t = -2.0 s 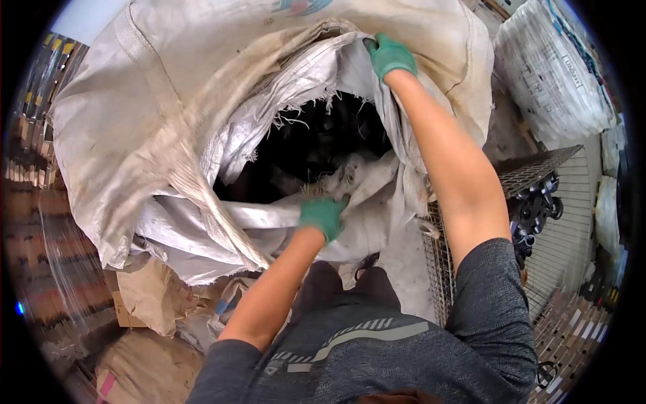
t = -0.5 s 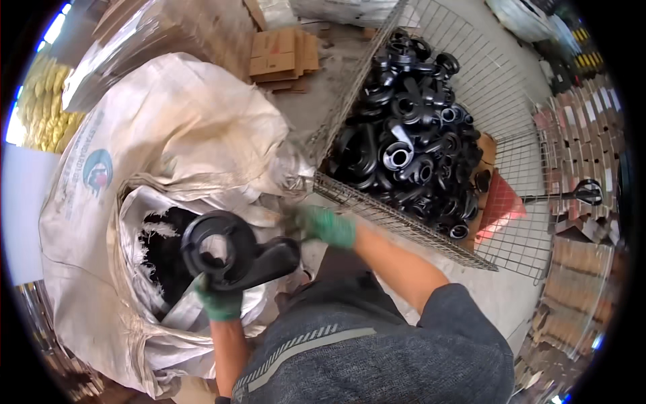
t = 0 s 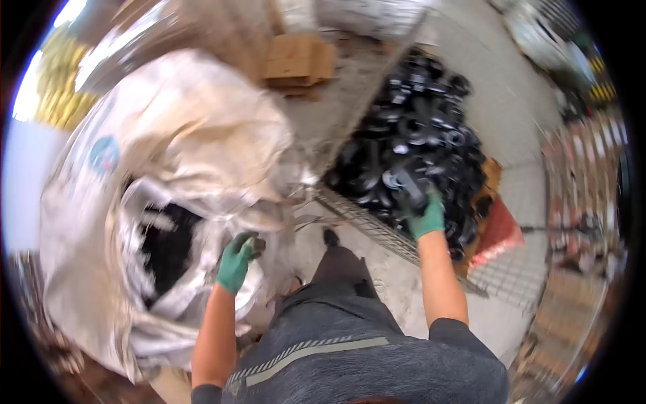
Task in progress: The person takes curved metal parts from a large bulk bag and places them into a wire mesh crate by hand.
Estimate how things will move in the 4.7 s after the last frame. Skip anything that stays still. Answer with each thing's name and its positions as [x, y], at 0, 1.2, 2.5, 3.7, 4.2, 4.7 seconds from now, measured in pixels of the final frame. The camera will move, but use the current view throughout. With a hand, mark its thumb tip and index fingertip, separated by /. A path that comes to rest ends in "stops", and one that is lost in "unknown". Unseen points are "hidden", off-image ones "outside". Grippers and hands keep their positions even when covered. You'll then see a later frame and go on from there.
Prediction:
left hand: [253, 240]/[257, 233] [155, 258]/[158, 249] [189, 247]/[188, 244] [268, 232]/[274, 222] [200, 268]/[193, 260] [195, 231]/[193, 227]
right hand: [431, 185]/[423, 185] [317, 143]/[325, 143] [318, 141]/[321, 138] [312, 246]/[312, 222] [446, 102]/[453, 98] [316, 149]/[322, 146]

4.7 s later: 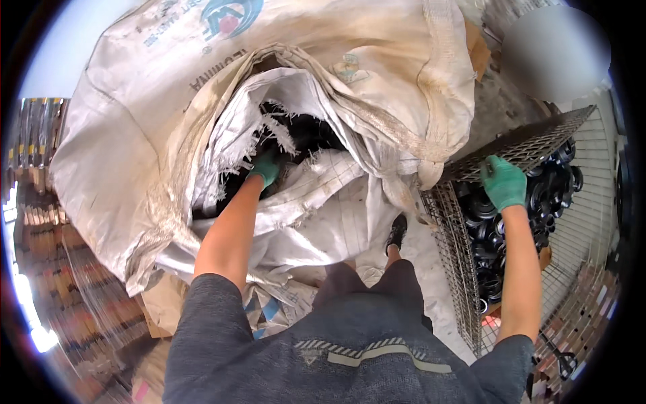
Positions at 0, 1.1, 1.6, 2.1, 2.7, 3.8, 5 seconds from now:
black curved metal housing: hidden [316, 222] [499, 231] hidden hidden hidden hidden
left hand: [284, 155]/[280, 148] [311, 235]/[284, 219] [380, 235]/[382, 212] [257, 204]/[252, 192] [309, 141]/[303, 133] [410, 228]/[397, 196] [324, 132]/[314, 119]
right hand: [487, 164]/[492, 164] [458, 191]/[458, 170] [510, 244]/[517, 232] [549, 153]/[552, 140] [498, 155]/[500, 147] [427, 258]/[449, 210] [491, 153]/[495, 153]

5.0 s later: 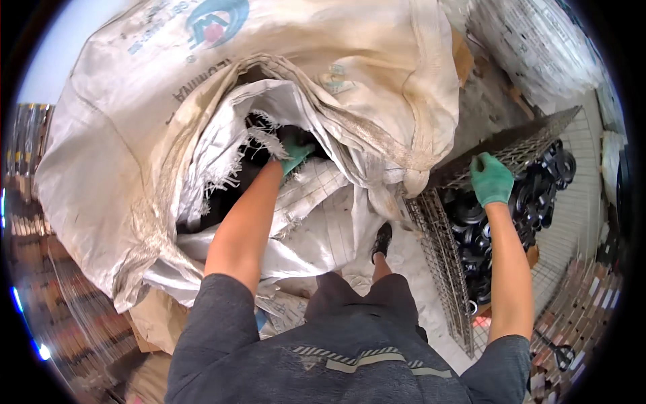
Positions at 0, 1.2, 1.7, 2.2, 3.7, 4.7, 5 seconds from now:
left hand: [310, 144]/[300, 130] [343, 237]/[346, 228] [273, 220]/[277, 214] [280, 151]/[272, 139] [325, 231]/[326, 225] [319, 147]/[310, 132] [320, 127]/[308, 116]
right hand: [476, 160]/[481, 160] [487, 260]/[483, 254] [553, 163]/[552, 150] [480, 167]/[482, 165] [544, 218]/[540, 212] [488, 161]/[491, 158] [486, 163]/[488, 161]

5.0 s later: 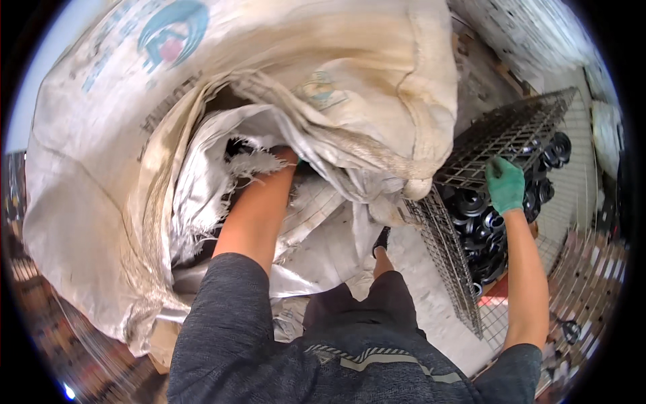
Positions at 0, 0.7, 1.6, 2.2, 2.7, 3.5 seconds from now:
black curved metal housing: hidden hidden [287, 230] [416, 267] [527, 202] hidden
large white woven bulk bag: [237, 151] [237, 151] [237, 151] [237, 151] [237, 151] [207, 202]
left hand: [308, 132]/[292, 120] [283, 123]/[269, 117] [265, 215]/[287, 204] [408, 251]/[413, 247] [259, 230]/[244, 216] [156, 176]/[144, 156]
right hand: [491, 164]/[493, 161] [488, 164]/[489, 166] [474, 161]/[474, 161] [443, 251]/[432, 242] [528, 196]/[522, 191] [361, 233]/[345, 209]

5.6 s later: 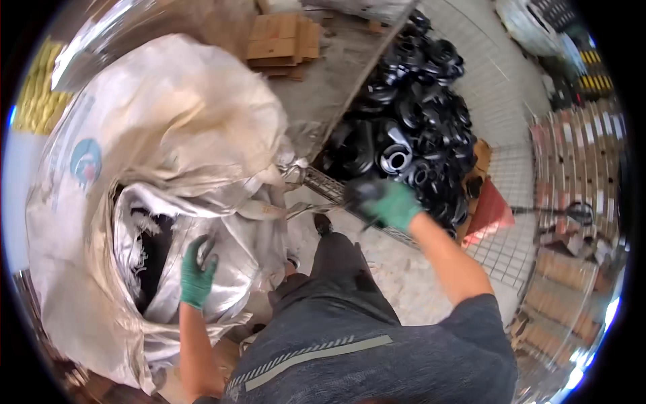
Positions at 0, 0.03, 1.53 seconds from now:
black curved metal housing: [365, 198] [383, 185] hidden
left hand: [219, 257]/[208, 238] [207, 261]/[196, 243] [171, 263]/[157, 251]
right hand: [363, 205]/[366, 193] [380, 188]/[384, 182] [328, 105]/[333, 98]

